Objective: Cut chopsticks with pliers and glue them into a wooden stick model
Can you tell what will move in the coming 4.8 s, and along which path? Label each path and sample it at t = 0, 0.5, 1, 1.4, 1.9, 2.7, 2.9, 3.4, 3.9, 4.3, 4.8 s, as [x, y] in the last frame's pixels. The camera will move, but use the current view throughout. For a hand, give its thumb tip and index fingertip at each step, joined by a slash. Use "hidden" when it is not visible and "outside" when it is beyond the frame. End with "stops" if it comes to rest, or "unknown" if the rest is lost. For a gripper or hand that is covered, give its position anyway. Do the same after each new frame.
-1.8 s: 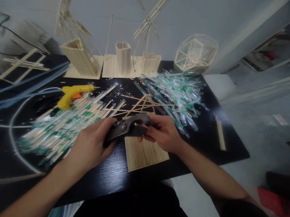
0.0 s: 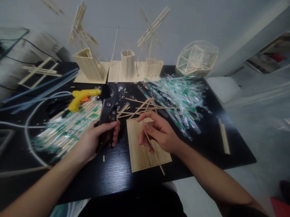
black cutting pliers: [108, 108] [101, 104] [95, 96] [103, 101] [110, 102] [86, 90] [61, 86] [85, 96] [92, 101] [110, 111] [111, 115]
wooden chopstick: [154, 151] [131, 155] [163, 146] [180, 140] [177, 143] [176, 143] [176, 143] [169, 144] [174, 145] [170, 144] [157, 133]
wooden chopstick: hidden hidden hidden hidden hidden [118, 99] [116, 92] [138, 109] [145, 114] [153, 116] [145, 137]
left hand: [119, 122]/[117, 128] [114, 117]/[106, 131] [109, 112]/[103, 118] [106, 114]/[104, 109] [111, 112]/[109, 112] [100, 104]/[98, 109] [89, 98]/[85, 110] [102, 113]/[94, 123] [108, 118]/[101, 125] [119, 129]/[117, 134] [118, 133]/[120, 137]
right hand: [143, 125]/[140, 123] [142, 128]/[149, 125] [157, 117]/[162, 111] [171, 108]/[172, 108] [163, 114]/[164, 115] [165, 116]/[161, 118] [163, 118]/[160, 119] [159, 120]/[157, 116] [167, 114]/[164, 109] [173, 107]/[169, 106] [147, 107]/[146, 118]

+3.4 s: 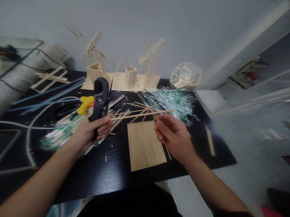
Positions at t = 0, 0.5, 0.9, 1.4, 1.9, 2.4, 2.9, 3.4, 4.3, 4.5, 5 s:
black cutting pliers: [100, 102] [104, 106] [117, 115] [118, 118] [124, 122] [129, 125] [130, 126] [130, 126] [130, 125] [130, 125] [130, 130]
wooden chopstick: [165, 141] [168, 141] [166, 140] [157, 131] hidden hidden hidden hidden hidden hidden [153, 129]
wooden chopstick: [140, 115] [146, 118] [153, 119] [148, 134] [138, 127] [148, 125] hidden hidden hidden hidden hidden
left hand: [112, 116]/[103, 124] [116, 120]/[109, 127] [124, 130]/[121, 135] [123, 133]/[124, 138] unknown
right hand: [157, 123]/[155, 120] [163, 118]/[161, 115] [168, 113]/[165, 112] [150, 112]/[149, 120] [135, 125]/[131, 128] [140, 126]/[140, 128] [142, 125]/[141, 130] [142, 125]/[142, 132] [141, 124]/[140, 128] [140, 125]/[140, 128] [141, 130]/[144, 136]

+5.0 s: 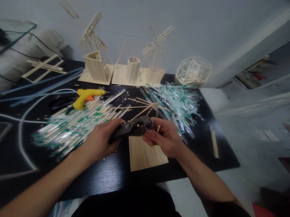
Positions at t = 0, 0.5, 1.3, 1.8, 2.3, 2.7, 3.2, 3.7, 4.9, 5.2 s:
black cutting pliers: [130, 128] [130, 128] [130, 123] [118, 112] [120, 113] [125, 118] [127, 121] [119, 111] [99, 108] [100, 107]
wooden chopstick: [158, 130] [153, 146] [153, 141] [147, 142] [142, 159] [143, 164] [147, 161] [156, 163] [123, 123] [122, 124]
wooden chopstick: hidden [152, 142] [155, 141] [150, 148] [143, 156] [145, 160] [149, 158] [161, 165] [123, 120] [122, 121]
left hand: [118, 135]/[125, 127] [116, 136]/[123, 131] [123, 131]/[118, 134] [130, 127]/[128, 130] [132, 130]/[129, 133] [133, 132]/[129, 135] [133, 133]/[129, 135] [127, 126]/[122, 130] [121, 123]/[117, 120] [121, 124]/[116, 122]
right hand: [144, 131]/[147, 137] [144, 130]/[141, 138] [145, 122]/[140, 130] [133, 129]/[130, 135] [125, 138]/[128, 147] [124, 148]/[130, 145] [128, 146]/[129, 143] [138, 144]/[129, 135] [120, 133]/[120, 134] [117, 133]/[119, 132]

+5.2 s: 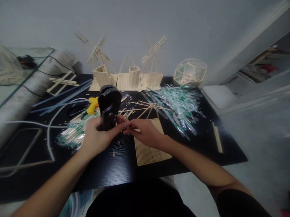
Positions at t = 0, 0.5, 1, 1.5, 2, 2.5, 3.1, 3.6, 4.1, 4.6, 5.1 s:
black cutting pliers: [109, 110] [107, 112] [112, 121] [111, 122] [111, 122] [95, 107] [132, 127] [134, 128] [128, 119] [133, 127] [134, 127]
wooden chopstick: [127, 121] [127, 122] [125, 122] [124, 121] [123, 121] [129, 118] [154, 130] [154, 132] [153, 131] [154, 130] hidden
left hand: [127, 123]/[122, 122] [102, 123]/[107, 111] [91, 124]/[103, 105] [87, 122]/[101, 112] [86, 121]/[100, 113] [102, 113]/[99, 115] [128, 131]/[124, 132] [128, 133]/[124, 136] [124, 124]/[120, 136] [128, 132]/[127, 127] [128, 134]/[127, 129]
right hand: [124, 132]/[125, 131] [123, 128]/[122, 130] [124, 127]/[124, 131] [124, 127]/[126, 132] [122, 129]/[124, 132] [147, 141]/[149, 142] [151, 128]/[149, 130] [145, 130]/[145, 137] [143, 129]/[139, 130] [143, 128]/[140, 129] [144, 127]/[141, 130]

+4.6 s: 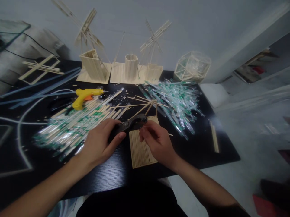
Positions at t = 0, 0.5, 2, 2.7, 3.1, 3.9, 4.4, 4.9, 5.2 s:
black cutting pliers: [128, 125] [130, 126] [130, 126] [124, 116] [128, 124] [129, 126] [120, 115] [103, 107] [105, 108]
wooden chopstick: [153, 131] hidden hidden [146, 131] [152, 130] hidden hidden hidden hidden
left hand: [122, 132]/[121, 126] [122, 135]/[121, 127] [125, 134]/[120, 134] [119, 126]/[117, 135] [123, 131]/[121, 130] [122, 134]/[122, 128] [116, 124]/[116, 129] [117, 117]/[110, 124] [118, 118]/[112, 123]
right hand: [140, 128]/[137, 129] [142, 128]/[138, 131] [142, 128]/[140, 134] [141, 127]/[136, 131] [142, 125]/[138, 133] [142, 126]/[141, 136] [156, 124]/[149, 119] [168, 109]/[166, 109] [163, 106]/[163, 106]

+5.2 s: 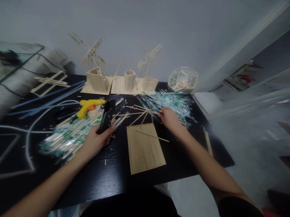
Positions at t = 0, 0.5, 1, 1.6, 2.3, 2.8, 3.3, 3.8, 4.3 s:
black cutting pliers: [107, 116] [101, 115] [97, 114] [84, 111] [113, 127] [124, 130] stops
wooden chopstick: [150, 110] [172, 92] [128, 135] [125, 130] [141, 133] hidden hidden hidden hidden
left hand: [119, 126]/[112, 130] [114, 124]/[112, 128] [110, 125]/[107, 129] [104, 120]/[98, 124] [117, 133]/[115, 136] [120, 138]/[119, 130] [121, 138]/[120, 134] [116, 140]/[115, 139] [120, 138]/[114, 137]
right hand: [159, 114]/[159, 114] [183, 113]/[180, 114] [145, 146]/[147, 148] [139, 141]/[138, 131] [142, 129]/[138, 132] [133, 129]/[132, 133] [133, 129]/[133, 135] [133, 129]/[133, 135] [132, 131]/[132, 134]

